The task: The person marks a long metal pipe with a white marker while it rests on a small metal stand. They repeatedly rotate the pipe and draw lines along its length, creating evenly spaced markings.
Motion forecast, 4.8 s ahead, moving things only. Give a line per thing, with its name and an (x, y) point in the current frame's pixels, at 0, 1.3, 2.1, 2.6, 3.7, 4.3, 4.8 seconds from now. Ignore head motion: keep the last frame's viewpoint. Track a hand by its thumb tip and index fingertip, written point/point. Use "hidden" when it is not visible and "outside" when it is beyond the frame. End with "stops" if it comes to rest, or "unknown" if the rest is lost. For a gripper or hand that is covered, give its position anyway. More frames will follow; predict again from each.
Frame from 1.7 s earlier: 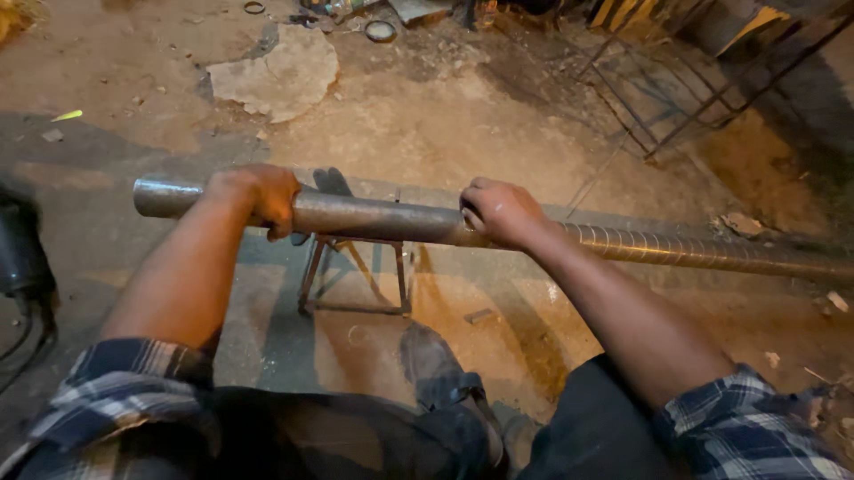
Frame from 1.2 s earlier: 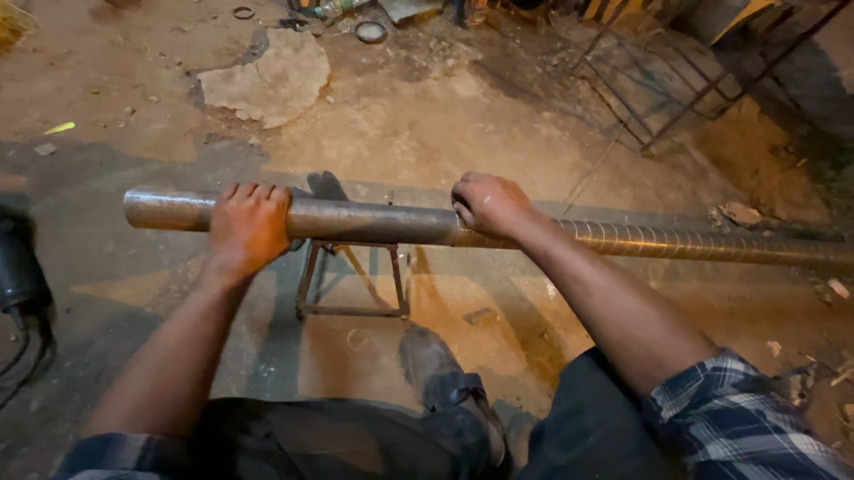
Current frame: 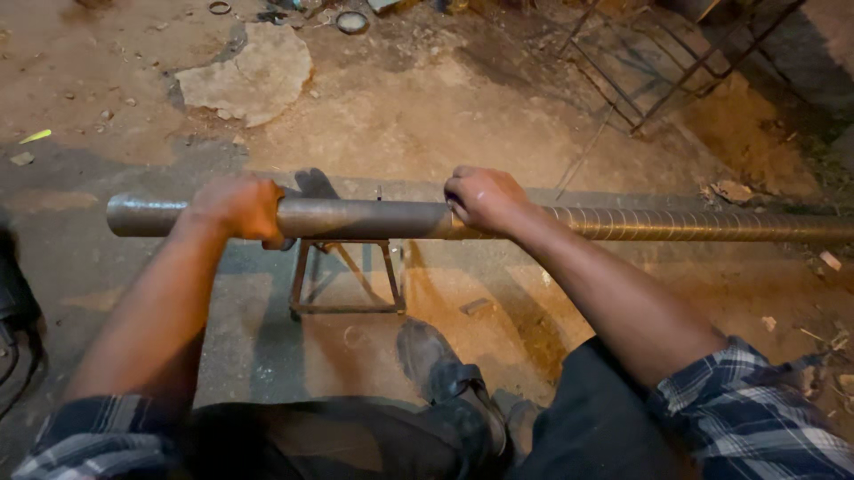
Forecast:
left hand: (275, 241)/(275, 219) (276, 214)/(278, 203) (272, 239)/(279, 212) (409, 259)/(412, 196) (432, 233)/(432, 216) (417, 227)/(414, 218) (430, 227)/(430, 209)
right hand: (453, 201)/(452, 197) (454, 199)/(456, 195) (502, 164)/(505, 159) (507, 169)/(510, 162) (496, 265)/(490, 265) (494, 269)/(490, 267) (493, 258)/(491, 252)

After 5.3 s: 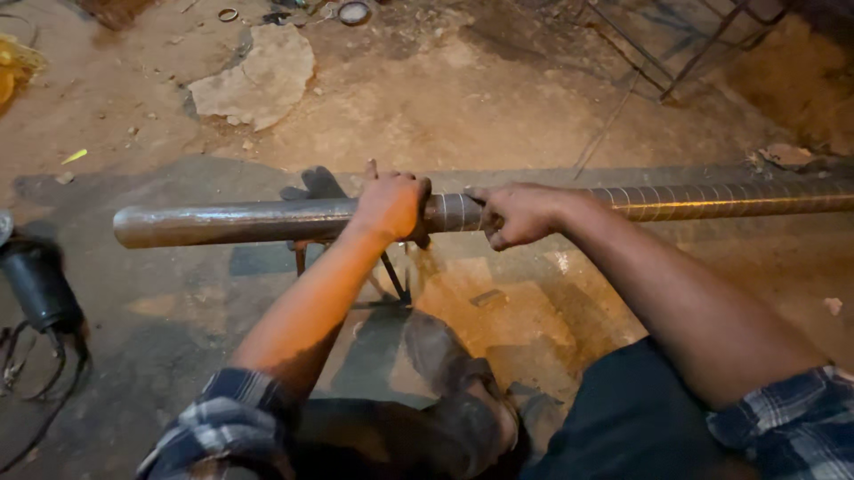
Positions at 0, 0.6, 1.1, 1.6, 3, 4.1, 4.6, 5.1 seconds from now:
long metal pipe with white lines: (483, 211) (484, 212) (498, 208) (505, 199) (494, 208) stops
small white chalk marker: hidden (562, 152) (573, 145) (613, 213) hidden hidden hidden hidden
left hand: (425, 244)/(420, 200) (442, 245)/(430, 193) (433, 239)/(429, 194) (451, 225)/(443, 176) (432, 238)/(423, 194) stops
right hand: (498, 244)/(494, 238) (569, 151)/(570, 144) (583, 144)/(582, 136) (628, 215)/(625, 202) (496, 383)/(487, 360) (496, 371)/(492, 358) stops

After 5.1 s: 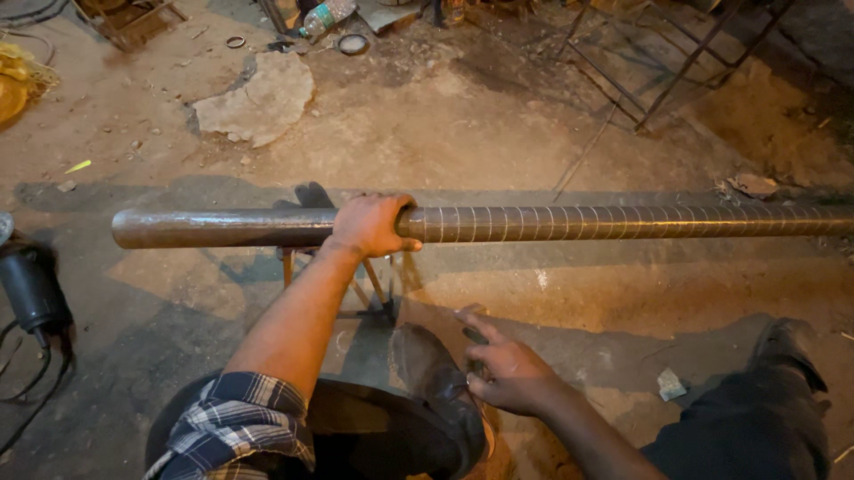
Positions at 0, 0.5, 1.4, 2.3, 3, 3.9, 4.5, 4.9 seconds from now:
right hand: (477, 384)/(473, 373) (473, 384)/(472, 375) (472, 387)/(468, 373) (467, 392)/(460, 370) (468, 391)/(463, 373) (468, 391)/(461, 373) (467, 393)/(457, 364) (467, 393)/(462, 372)

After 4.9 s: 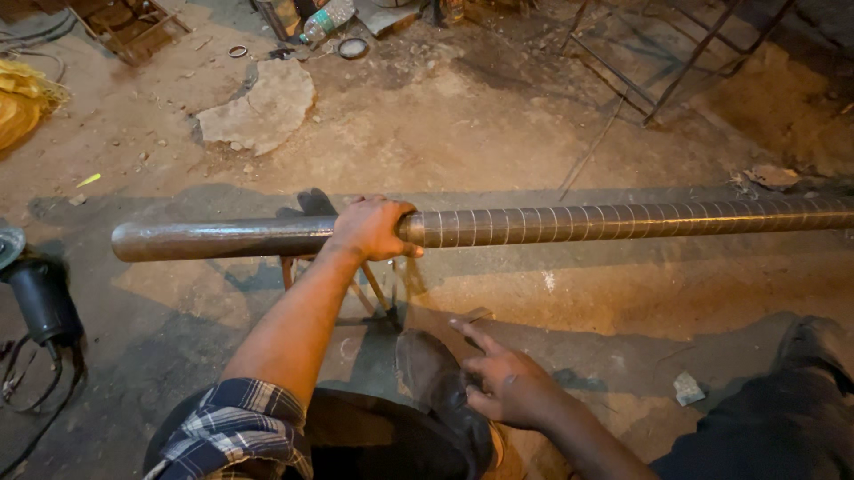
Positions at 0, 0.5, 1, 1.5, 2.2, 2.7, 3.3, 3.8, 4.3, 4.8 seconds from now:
right hand: (473, 401)/(467, 378) (473, 402)/(473, 390) (472, 399)/(469, 383) (474, 401)/(476, 390) (476, 399)/(478, 394) (473, 400)/(470, 389) (475, 402)/(474, 390) (471, 402)/(464, 384) (471, 402)/(473, 392) (472, 399)/(466, 378)

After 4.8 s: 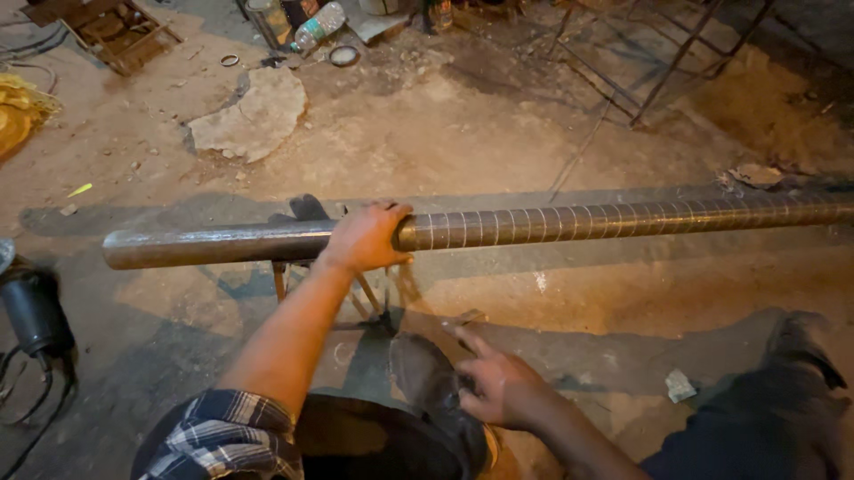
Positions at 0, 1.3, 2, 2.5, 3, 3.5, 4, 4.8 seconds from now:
long metal pipe with white lines: (471, 229) (473, 229) (475, 227) (498, 220) (489, 220) (474, 232) stops
small flat metal piece: (468, 317) (468, 317) (468, 317) (468, 317) (468, 317) (468, 314) (453, 307) (425, 292)
left hand: (407, 261)/(405, 210) (418, 257)/(413, 214) (419, 256)/(415, 213) (431, 253)/(425, 206) (434, 250)/(424, 208) (418, 259)/(410, 220) stops
right hand: (466, 400)/(460, 380) (465, 406)/(465, 393) (459, 394)/(459, 382) (561, 324)/(549, 323) (501, 318)/(502, 309) (473, 323)/(469, 314) (463, 318)/(465, 314) (426, 307)/(422, 296)

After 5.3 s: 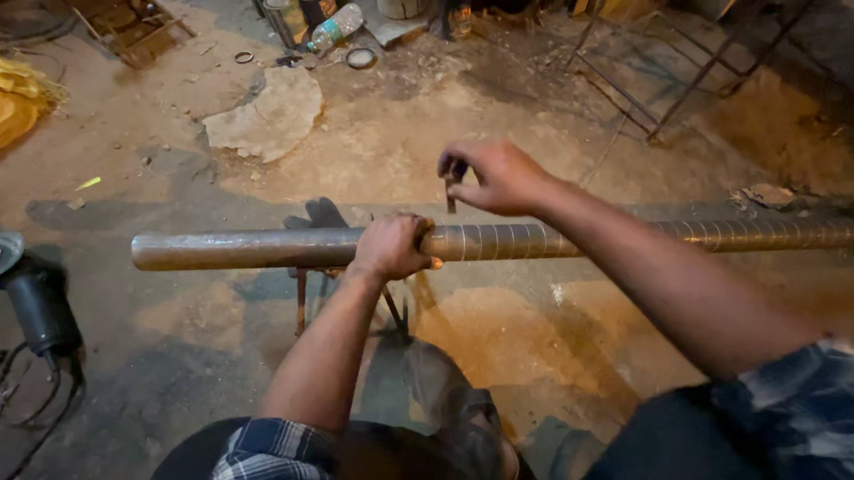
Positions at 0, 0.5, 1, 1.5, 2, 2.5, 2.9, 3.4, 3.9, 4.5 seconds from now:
small flat metal piece: (451, 196) (449, 205) (444, 204) (443, 211) (441, 207) (460, 175) (483, 246) (467, 309) (460, 306) (459, 306)
left hand: (439, 265)/(429, 230) (440, 269)/(431, 228) (440, 269)/(429, 230) (439, 268)/(428, 232) (437, 269)/(425, 231) (437, 267)/(427, 227) (438, 266)/(428, 226) (435, 266)/(425, 226) (441, 263)/(430, 223) (448, 263)/(440, 214)
right hand: (454, 190)/(447, 169) (450, 207)/(447, 183) (445, 206)/(440, 185) (451, 208)/(440, 187) (447, 208)/(442, 182) (463, 186)/(470, 157) (490, 250)/(472, 228) (480, 320)/(469, 309) (481, 343)/(483, 340) (497, 335)/(496, 334)

